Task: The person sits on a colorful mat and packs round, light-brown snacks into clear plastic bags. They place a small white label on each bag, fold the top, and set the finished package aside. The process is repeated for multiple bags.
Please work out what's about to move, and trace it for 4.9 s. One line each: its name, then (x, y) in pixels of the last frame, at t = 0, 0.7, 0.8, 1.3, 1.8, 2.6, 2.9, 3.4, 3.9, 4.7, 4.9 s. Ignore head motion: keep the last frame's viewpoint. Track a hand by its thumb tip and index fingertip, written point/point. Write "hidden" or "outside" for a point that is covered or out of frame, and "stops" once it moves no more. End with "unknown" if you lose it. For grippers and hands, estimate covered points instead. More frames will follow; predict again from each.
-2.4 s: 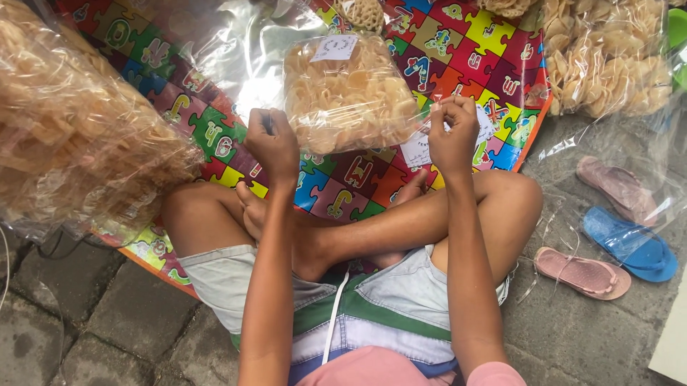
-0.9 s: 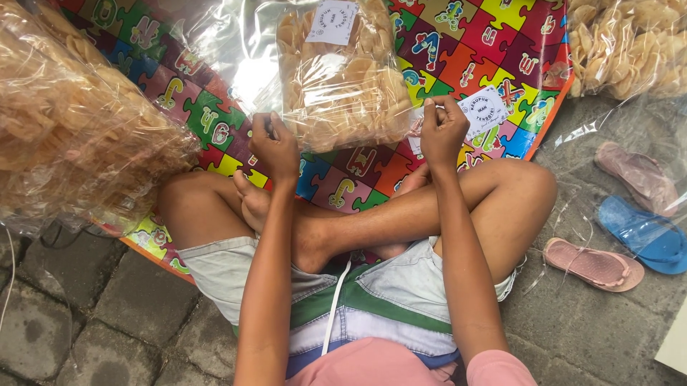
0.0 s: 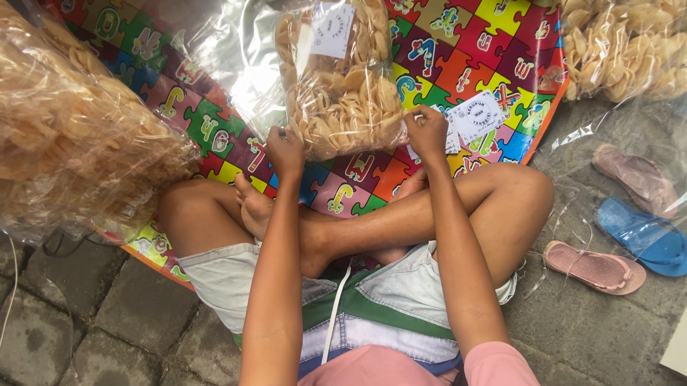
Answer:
clear bag of light-brown crackers: (339, 79) (349, 83) (349, 83) (350, 81) (354, 84) (356, 95) (360, 77) (355, 87) (348, 93) (344, 93) (343, 91)
left hand: (286, 128)/(289, 134) (294, 133)/(290, 137) (293, 134)/(290, 137) (293, 133)/(292, 133) (280, 121)/(272, 118) (333, 118)/(312, 134) (342, 118)/(313, 122) (352, 137)/(306, 124) (327, 127)/(287, 123) (319, 113)/(315, 85) (307, 101)/(291, 81)
right hand: (407, 115)/(405, 118) (412, 121)/(414, 126) (413, 121)/(416, 126) (410, 123)/(416, 126) (424, 102)/(425, 112) (382, 117)/(390, 126) (395, 107)/(403, 103) (375, 139)/(402, 111) (366, 129)/(392, 113) (365, 115)/(383, 116) (364, 114)/(382, 114)

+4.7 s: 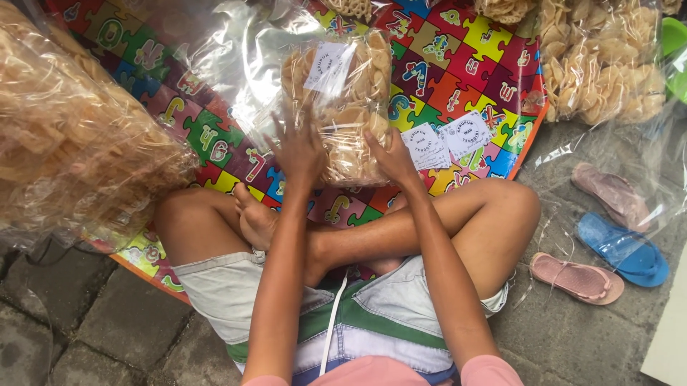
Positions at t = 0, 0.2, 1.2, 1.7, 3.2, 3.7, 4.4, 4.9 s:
clear bag of light-brown crackers: (338, 109) (337, 108) (344, 96) (343, 89) hidden hidden hidden hidden
left hand: (313, 128)/(309, 101) (302, 116)/(286, 97) (324, 136)/(280, 109) (322, 141)/(274, 104) unknown
right hand: (359, 131)/(375, 132) (358, 130)/(374, 131) (402, 113)/(392, 116) (382, 132)/(390, 107) (404, 131)/(365, 144) (384, 137)/(357, 152) (445, 122)/(443, 107) (603, 111)/(587, 123)

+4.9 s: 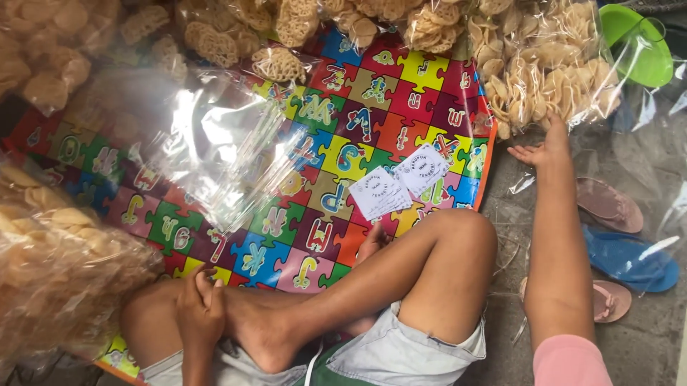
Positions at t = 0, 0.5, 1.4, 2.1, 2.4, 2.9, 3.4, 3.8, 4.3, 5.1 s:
clear bag of light-brown crackers: (558, 69) (570, 75) (555, 113) (349, 216) (293, 142) (293, 134) (294, 131) (294, 131) (281, 139) (286, 125)
left hand: (217, 283)/(207, 266) (211, 282)/(203, 266) (200, 288)/(165, 262) (267, 244)/(268, 235) (256, 189)/(246, 163) (279, 170)/(250, 164) (285, 170)/(248, 161) (290, 178)/(250, 161) (292, 195)/(249, 165) (354, 177)/(353, 155)
right hand: (549, 110)/(541, 122) (557, 94)/(546, 114) (601, 192)/(586, 160) (445, 113)/(410, 124) (327, 135)/(321, 148) (346, 136)/(355, 132) (294, 223)/(311, 224) (293, 209)/(302, 203) (299, 232)/(313, 228) (311, 202)/(337, 176)

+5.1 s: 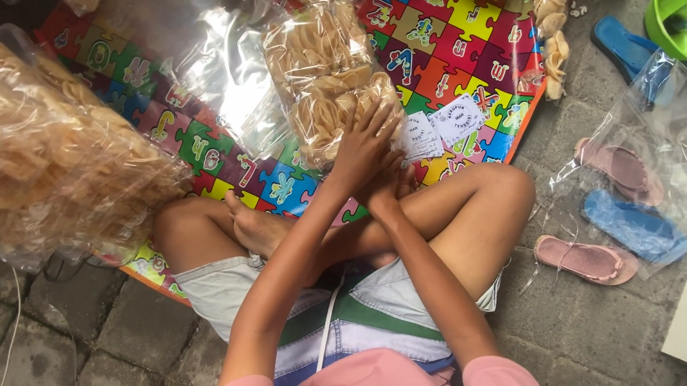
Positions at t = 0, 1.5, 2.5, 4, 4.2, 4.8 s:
clear bag of light-brown crackers: (331, 86) (321, 83) (319, 77) (310, 92) stops
small white printed label: (457, 119) (457, 119) (462, 115) (347, 202) (351, 177) (349, 149)
left hand: (398, 150)/(401, 125) (364, 162)/(349, 174) (338, 119)/(315, 89) (337, 167)/(339, 157) (339, 167)/(343, 157) (334, 167)/(338, 157)
right hand: (349, 172)/(378, 147) (343, 161)/(348, 174) (458, 126)/(496, 107) (348, 189)/(348, 191) (347, 162)/(342, 159) (361, 149)/(356, 137)

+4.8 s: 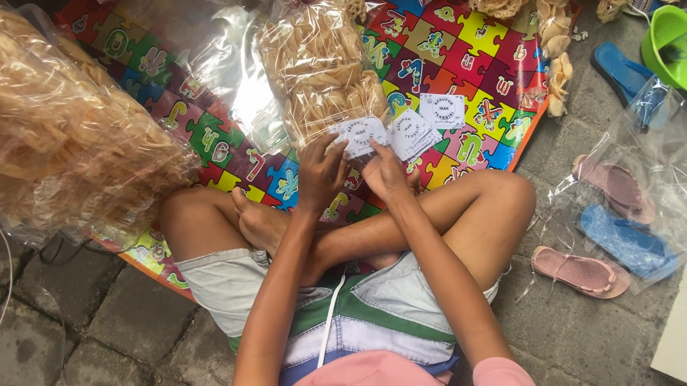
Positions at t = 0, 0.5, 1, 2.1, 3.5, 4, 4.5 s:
small white printed label: (357, 136) (350, 135) (333, 104) (333, 98) (336, 101) (343, 92) (347, 92)
left hand: (343, 152)/(348, 143) (340, 153)/(345, 148) (344, 155)/(348, 149) (311, 161)/(318, 170) (298, 173)/(321, 189) (330, 136)/(308, 114) (325, 134)/(310, 114)
right hand: (368, 139)/(363, 128) (368, 148)/(368, 151) (358, 134)/(354, 131) (328, 190)/(326, 186) (322, 201)/(326, 195) (329, 199)/(334, 196) (329, 197)/(334, 193)

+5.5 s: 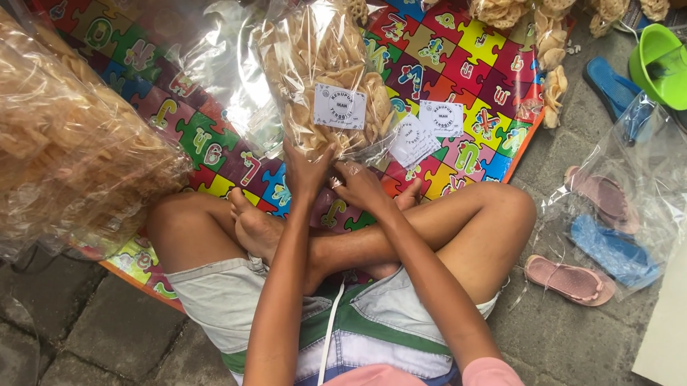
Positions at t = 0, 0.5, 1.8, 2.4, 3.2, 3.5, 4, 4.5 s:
clear bag of light-brown crackers: (327, 84) (322, 89) (317, 83) (313, 86) (313, 75) (316, 75) (313, 76) (313, 69)
small white printed label: (339, 107) (334, 110) (330, 102) (327, 99) (326, 80) stops
left hand: (336, 147)/(286, 138) (327, 152)/(286, 135) (362, 199)/(358, 190) (361, 200)/(357, 183) (290, 146)/(293, 160) (293, 145)/(294, 161) (294, 145)/(296, 165) (297, 150)/(297, 166)
right hand: (332, 183)/(339, 176) (328, 177)/(332, 170) (320, 164)/(363, 133) (321, 153)/(351, 122) (314, 180)/(311, 177) (308, 180)/(306, 176) (306, 181)/(310, 181) (308, 185)/(314, 183)

